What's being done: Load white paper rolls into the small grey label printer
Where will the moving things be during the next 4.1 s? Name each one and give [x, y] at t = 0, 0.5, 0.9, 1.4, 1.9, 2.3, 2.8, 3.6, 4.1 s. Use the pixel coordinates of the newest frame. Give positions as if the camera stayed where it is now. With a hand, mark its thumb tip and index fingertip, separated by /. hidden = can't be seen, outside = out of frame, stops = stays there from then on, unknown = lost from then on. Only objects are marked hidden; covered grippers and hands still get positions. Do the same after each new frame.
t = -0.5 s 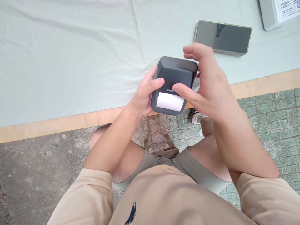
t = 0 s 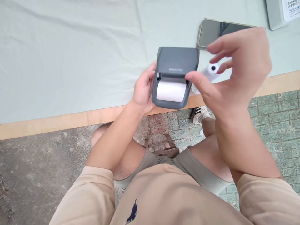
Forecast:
small grey label printer: [173, 80] [178, 88] [177, 89] [171, 80] [174, 79] [175, 80] [176, 83] [177, 82] [178, 81]
white paper roll with wide black core: [172, 89] [182, 82] [188, 87] [239, 66] [242, 67] stops
white paper roll with narrow core: [210, 72] [210, 72] [210, 72] [210, 72] [209, 71] hidden [179, 85] [174, 102] [178, 97]
left hand: [158, 72]/[168, 66] [172, 75]/[177, 69] [175, 76]/[180, 68] [156, 63]/[173, 69] [160, 63]/[178, 65] [165, 65]/[174, 64] [170, 71]/[174, 64] [171, 70]/[174, 66] [162, 71]/[173, 65]
right hand: [193, 68]/[209, 53] [190, 81]/[187, 73] [189, 93]/[180, 77] [232, 73]/[252, 46] [203, 77]/[206, 64] [225, 97]/[248, 41] [182, 83]/[185, 68] [186, 81]/[197, 46] [181, 85]/[192, 49]

